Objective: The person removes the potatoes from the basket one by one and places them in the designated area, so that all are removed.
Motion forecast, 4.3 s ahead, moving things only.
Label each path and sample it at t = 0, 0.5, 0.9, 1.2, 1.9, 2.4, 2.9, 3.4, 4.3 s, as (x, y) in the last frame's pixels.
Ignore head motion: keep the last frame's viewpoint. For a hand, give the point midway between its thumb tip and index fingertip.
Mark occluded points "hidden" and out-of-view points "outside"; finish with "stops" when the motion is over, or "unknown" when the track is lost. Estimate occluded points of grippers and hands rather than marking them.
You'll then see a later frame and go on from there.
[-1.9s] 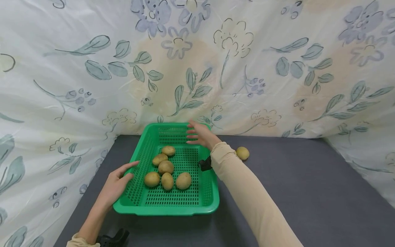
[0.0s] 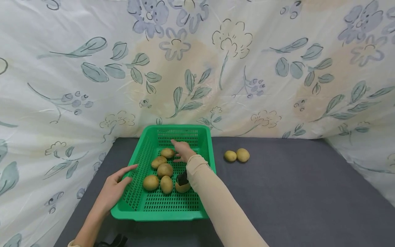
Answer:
small oblong potato: (167, 153) (167, 153) (167, 153) (166, 154) (167, 153) (169, 152) (172, 141) (183, 135) (207, 125)
right hand: (175, 142) (171, 147) (170, 150) (168, 151) (167, 153) (170, 151) (174, 140) (185, 133) (209, 123)

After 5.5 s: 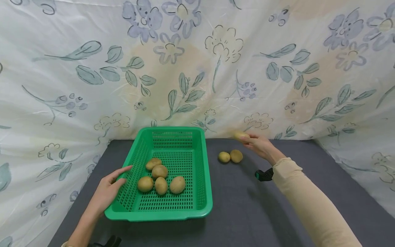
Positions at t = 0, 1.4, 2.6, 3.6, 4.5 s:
small oblong potato: (241, 137) (248, 154) stops
right hand: (245, 136) (252, 153) (258, 153) (267, 147) (239, 125)

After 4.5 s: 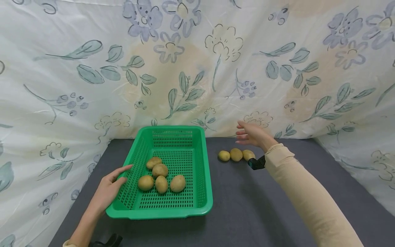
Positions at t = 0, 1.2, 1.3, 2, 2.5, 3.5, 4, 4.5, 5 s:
right hand: (239, 124) (211, 124) (208, 125) (187, 132) (177, 139) (171, 160) (170, 174) (175, 184) (175, 184)

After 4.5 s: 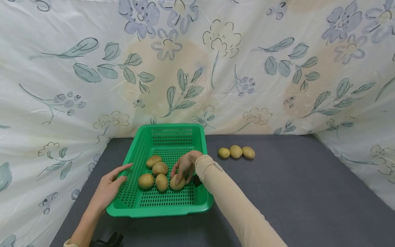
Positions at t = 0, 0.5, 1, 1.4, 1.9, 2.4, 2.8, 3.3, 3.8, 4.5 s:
plump tan potato: (178, 182) (178, 182) (177, 171) (177, 161) (182, 147) (198, 134) (211, 131) (222, 129) (235, 129) (252, 134)
right hand: (174, 182) (175, 182) (176, 171) (176, 160) (182, 145) (199, 131) (212, 127) (224, 126) (238, 126) (253, 131)

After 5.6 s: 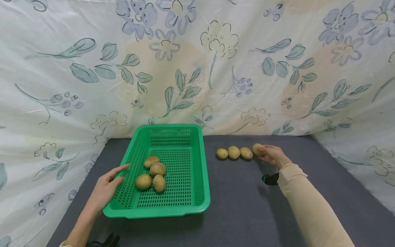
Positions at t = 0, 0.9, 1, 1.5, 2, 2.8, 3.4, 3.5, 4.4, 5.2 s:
right hand: (262, 147) (261, 150) (261, 150) (262, 151) (268, 149) (282, 147) (282, 140) (280, 140) (260, 124) (238, 121)

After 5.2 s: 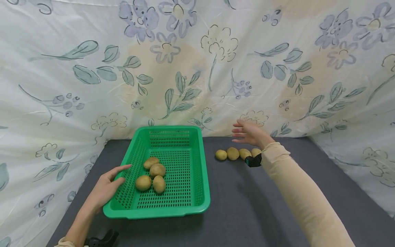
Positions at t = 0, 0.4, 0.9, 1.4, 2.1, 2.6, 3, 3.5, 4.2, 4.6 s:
right hand: (237, 122) (228, 122) (216, 122) (203, 123) (186, 129) (176, 134) (167, 138) (161, 138) (162, 143) (163, 146)

